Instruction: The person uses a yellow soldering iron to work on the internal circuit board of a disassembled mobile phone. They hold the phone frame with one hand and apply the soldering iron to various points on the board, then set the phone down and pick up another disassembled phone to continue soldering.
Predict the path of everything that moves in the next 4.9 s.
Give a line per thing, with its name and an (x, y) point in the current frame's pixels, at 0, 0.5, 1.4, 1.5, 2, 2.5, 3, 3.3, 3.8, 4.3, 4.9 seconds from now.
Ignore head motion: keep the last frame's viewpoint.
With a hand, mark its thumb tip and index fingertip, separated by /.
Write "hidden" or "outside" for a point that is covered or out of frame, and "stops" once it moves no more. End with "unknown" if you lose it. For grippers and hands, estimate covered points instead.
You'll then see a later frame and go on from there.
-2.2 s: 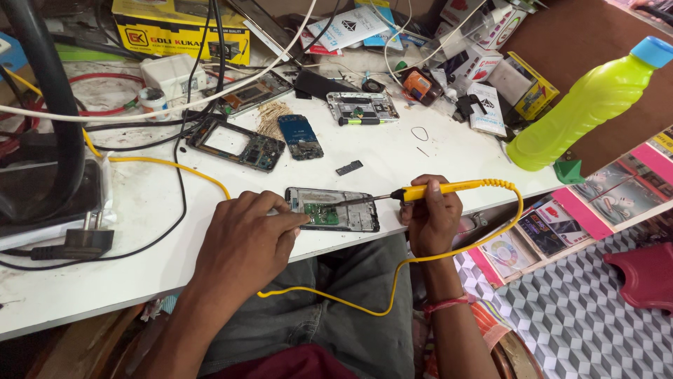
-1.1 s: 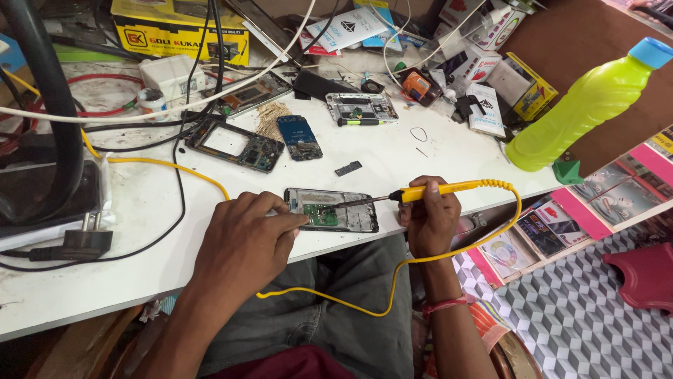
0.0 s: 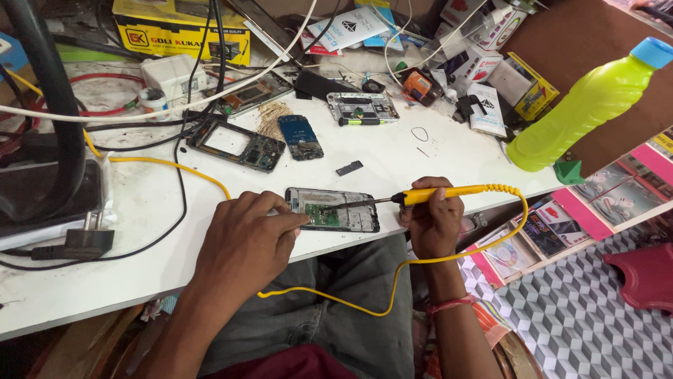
silver phone frame with black rim: (332, 211) (332, 211) (331, 210) (329, 210) (324, 201) (321, 203) (318, 199) stops
left hand: (294, 233)/(304, 221) (293, 235)/(305, 223) (300, 230)/(303, 187) (306, 229)/(312, 169) (310, 229)/(307, 153) (308, 228)/(302, 170) (306, 232)/(299, 161) (307, 231)/(304, 164) (307, 231)/(296, 195) (307, 233)/(294, 210) (306, 233)/(296, 200)
right hand: (444, 188)/(418, 186) (436, 181)/(414, 183) (429, 181)/(406, 183) (431, 182)/(409, 184) (440, 183)/(418, 182) (435, 188)/(414, 182) (435, 192)/(413, 184) (428, 195)/(408, 186) stops

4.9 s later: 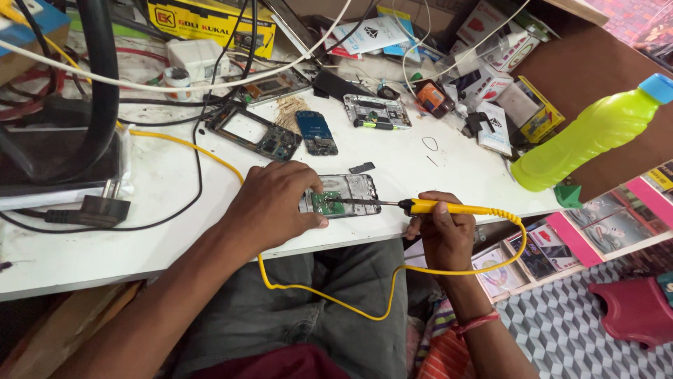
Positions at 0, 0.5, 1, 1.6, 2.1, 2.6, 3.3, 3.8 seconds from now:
left hand: (323, 227)/(316, 193) (325, 225)/(314, 190) (324, 226)/(311, 196) (324, 227)/(309, 202) (322, 226)/(311, 198) (323, 226)/(308, 201) (324, 227)/(297, 213) (323, 227)/(297, 212)
right hand: (442, 203)/(421, 197) (445, 202)/(423, 196) (447, 202)/(424, 195) (440, 204)/(419, 196) (430, 208)/(423, 194) stops

